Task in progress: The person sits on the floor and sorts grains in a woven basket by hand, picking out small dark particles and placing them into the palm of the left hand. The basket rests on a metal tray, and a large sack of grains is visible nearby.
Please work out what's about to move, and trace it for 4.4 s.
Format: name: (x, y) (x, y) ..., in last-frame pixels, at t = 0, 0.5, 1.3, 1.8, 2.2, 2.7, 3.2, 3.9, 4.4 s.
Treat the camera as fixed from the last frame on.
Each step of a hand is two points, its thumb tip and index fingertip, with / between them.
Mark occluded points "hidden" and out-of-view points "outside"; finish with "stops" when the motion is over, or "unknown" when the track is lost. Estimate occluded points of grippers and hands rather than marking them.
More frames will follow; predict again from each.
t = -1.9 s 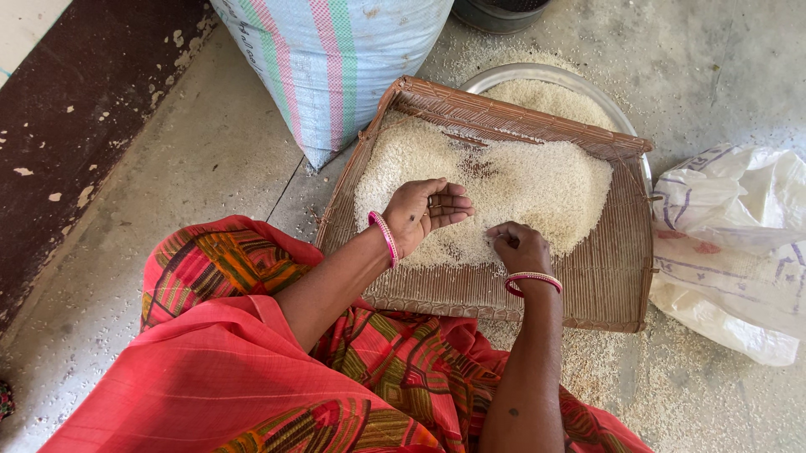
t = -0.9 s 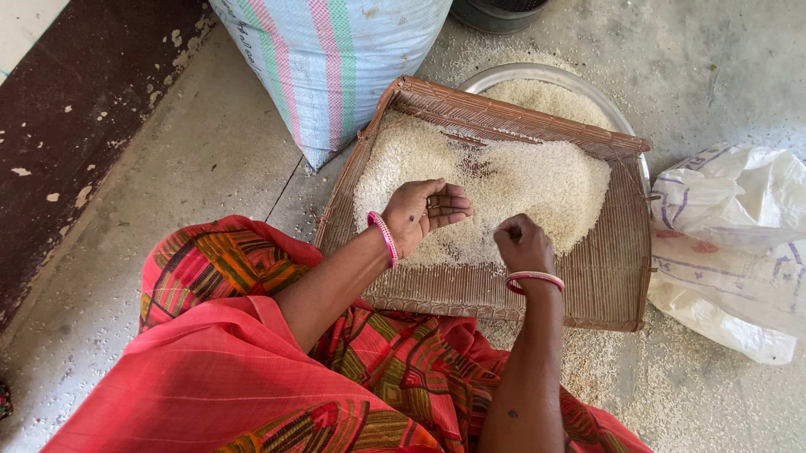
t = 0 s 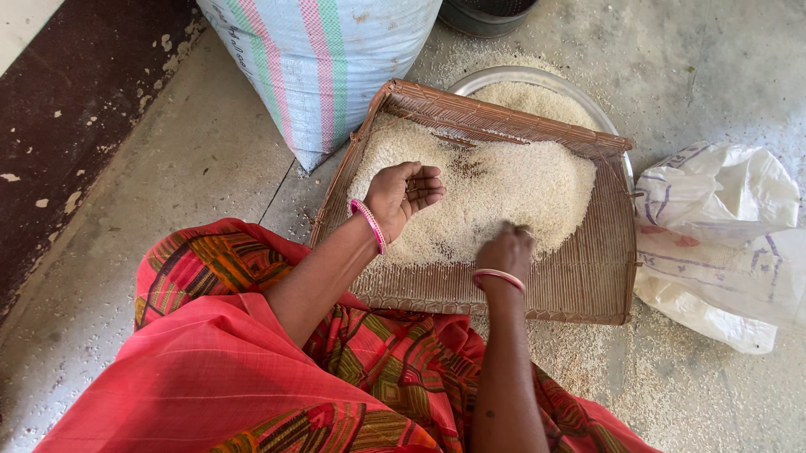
bunch of small dark particles: (411, 190) (405, 178) (406, 178) (402, 175) (399, 170) (389, 160) (390, 160) (395, 165) (398, 173)
left hand: (416, 162)/(435, 173) (409, 150)/(424, 162) (411, 149)/(427, 161) (406, 146)/(422, 158) (403, 141)/(420, 153) (392, 130)/(409, 141) (392, 129)/(409, 141) (402, 135)/(417, 147) (406, 144)/(420, 157)
right hand: (496, 245)/(505, 227) (506, 229)/(514, 203) (480, 199)/(470, 182) (474, 238)/(484, 243) (471, 209)/(471, 207) (467, 201)/(460, 194) (449, 228)/(443, 239) (545, 223)/(543, 214) (522, 222)/(521, 207)

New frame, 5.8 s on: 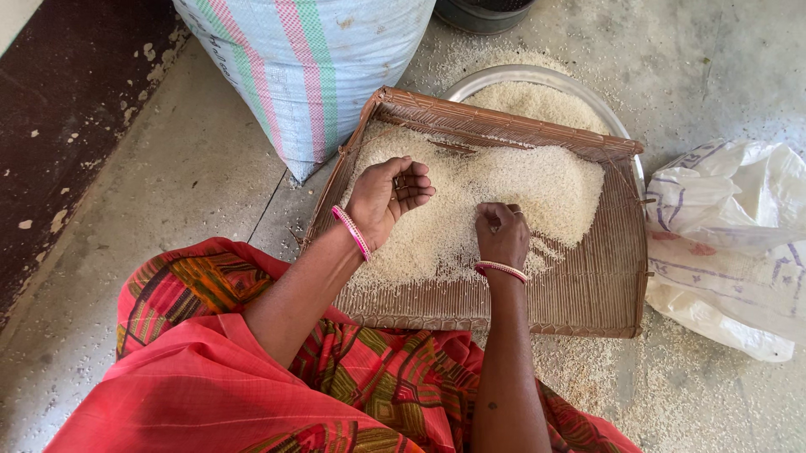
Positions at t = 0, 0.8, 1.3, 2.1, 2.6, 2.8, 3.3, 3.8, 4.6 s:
pile of white rice grains: (481, 201) (476, 203) (479, 207) (480, 210) (475, 209) (472, 211) (473, 211) (470, 214) (473, 208)
bunch of small dark particles: (398, 187) (415, 206) (404, 193) (391, 174) (389, 174) (389, 173) (394, 179) (394, 184) (399, 185)
left hand: (403, 159)/(420, 172) (422, 178)/(438, 190) (409, 163)/(431, 173) (395, 143)/(417, 152) (396, 143)/(416, 154) (395, 144)/(414, 154) (402, 147)/(423, 158) (399, 153)/(421, 165) (406, 154)/(426, 166)
right hand: (479, 218)/(480, 210) (487, 207)/(487, 206) (501, 236)/(506, 219) (501, 207)/(491, 195) (479, 214)/(475, 199) (550, 221)/(555, 206) (486, 216)/(483, 204) (555, 184)/(538, 175) (432, 223)/(461, 206)

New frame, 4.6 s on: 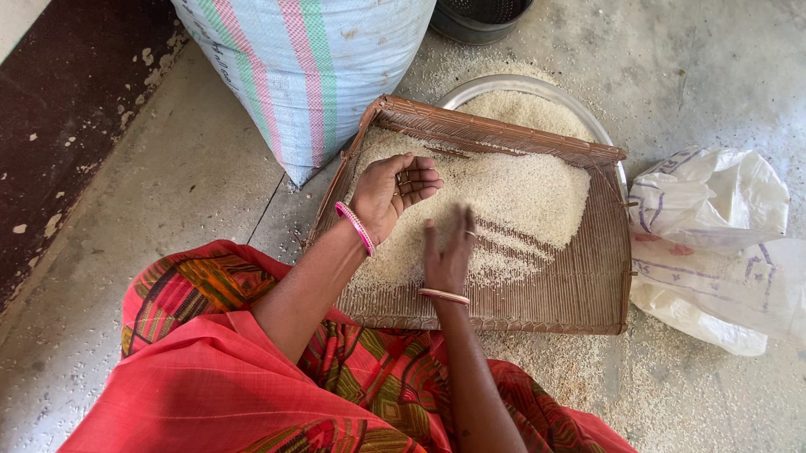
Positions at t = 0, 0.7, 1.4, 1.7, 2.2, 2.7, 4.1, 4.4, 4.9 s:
bunch of small dark particles: (401, 184) (399, 174) (400, 175) (405, 180) (403, 174) (395, 166) (382, 158) (386, 162) (394, 170)
left hand: (408, 153)/(427, 165) (405, 144)/(425, 155) (405, 146)/(426, 157) (409, 150)/(431, 162) (408, 146)/(429, 156) (399, 137)/(421, 146) (385, 128)/(410, 135) (388, 130)/(412, 138) (394, 140)/(417, 150)
right hand: (432, 221)/(460, 205) (472, 198)/(468, 188) (452, 194)/(454, 187) (472, 175)/(473, 174) (512, 202)/(520, 185) (504, 202)/(499, 173) (373, 228)/(390, 193) (475, 224)/(499, 214) (411, 235)/(423, 206)

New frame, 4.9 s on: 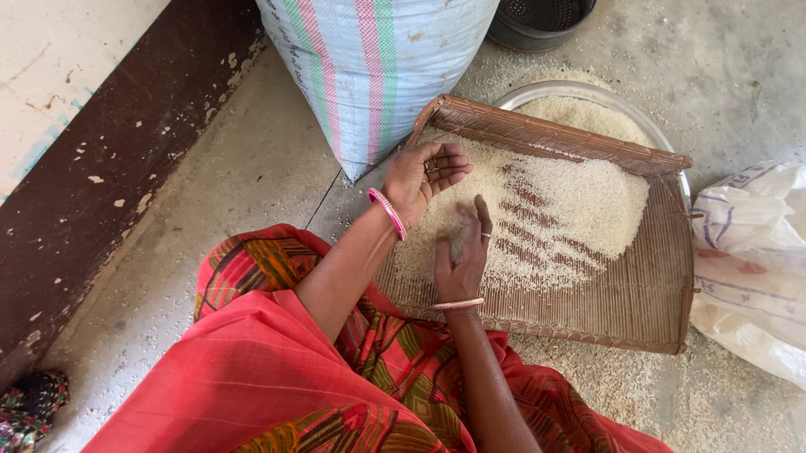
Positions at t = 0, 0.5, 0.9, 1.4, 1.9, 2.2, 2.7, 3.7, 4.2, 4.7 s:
bunch of small dark particles: (431, 170) (437, 173) (439, 173) (437, 191) (451, 220) (476, 239) (473, 233) (454, 243) (466, 249) (466, 251)
left hand: (433, 141)/(455, 152) (440, 143)/(464, 154) (443, 144)/(467, 154) (443, 162)/(462, 173) (462, 193)/(482, 205) (495, 213)/(509, 225) (485, 209)/(503, 224) (464, 217)/(484, 228) (477, 223)/(495, 237) (477, 225)/(495, 238)
right hand: (444, 234)/(458, 206) (421, 241)/(425, 225) (416, 238)/(423, 228) (469, 212)/(475, 209) (551, 193)/(553, 195) (591, 243)/(588, 234) (548, 242)/(565, 208) (542, 251)/(536, 248) (518, 259)/(518, 251) (519, 256)/(517, 255)

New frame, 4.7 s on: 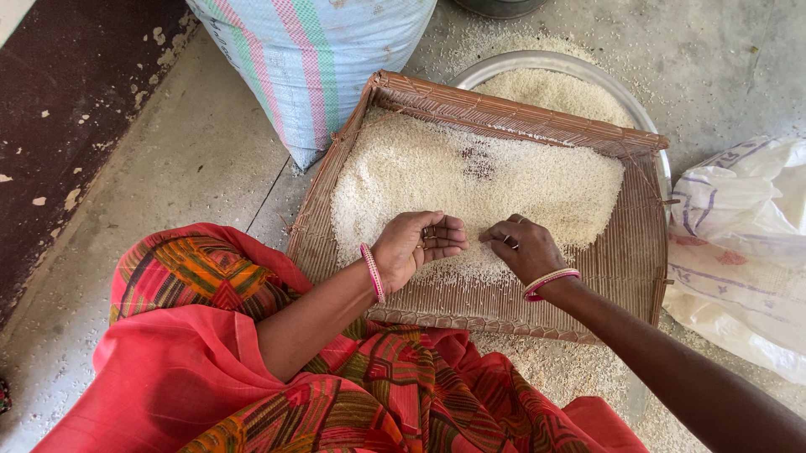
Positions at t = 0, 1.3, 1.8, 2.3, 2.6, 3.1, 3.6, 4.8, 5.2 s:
bunch of small dark particles: (426, 239) (396, 196) (390, 193) (389, 187) (386, 184) (372, 176) (356, 163) (412, 214) (413, 210)
left hand: (437, 211)/(457, 225) (398, 165)/(419, 176) (396, 161)/(418, 172) (394, 153)/(413, 164) (389, 152)/(409, 162) (374, 139)/(395, 148) (354, 125)/(375, 133) (419, 183)/(438, 196) (418, 181)/(437, 194)
right hand: (488, 243)/(486, 241) (499, 203)/(488, 182) (492, 195)/(479, 189) (477, 234)/(493, 259) (460, 184)/(458, 180) (455, 193)/(453, 177) (459, 270)/(448, 285) (504, 215)/(501, 201) (527, 167)/(512, 166)

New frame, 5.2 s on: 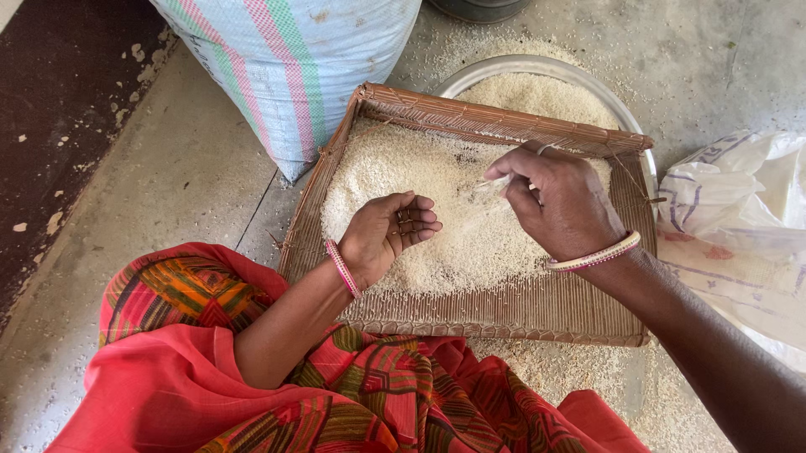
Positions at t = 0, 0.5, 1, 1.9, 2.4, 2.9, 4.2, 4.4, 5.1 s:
bunch of small dark particles: (402, 224) (405, 235) (415, 252) (395, 218) (385, 214) (390, 217) (400, 227) (400, 226) (406, 236)
left hand: (406, 194)/(425, 207) (412, 205)/(430, 217) (427, 222)/(444, 238) (399, 188)/(423, 199) (386, 181)/(413, 191) (392, 186)/(419, 196) (404, 195)/(428, 207) (405, 195)/(429, 208) (411, 205)/(436, 216)
right hand: (512, 178)/(497, 177) (517, 255)/(515, 255) (506, 255)/(510, 256) (530, 227)/(533, 215) (439, 242)/(441, 233) (437, 232)/(440, 231) (464, 252)/(465, 243) (464, 253)/(466, 246) (473, 217)/(475, 219)

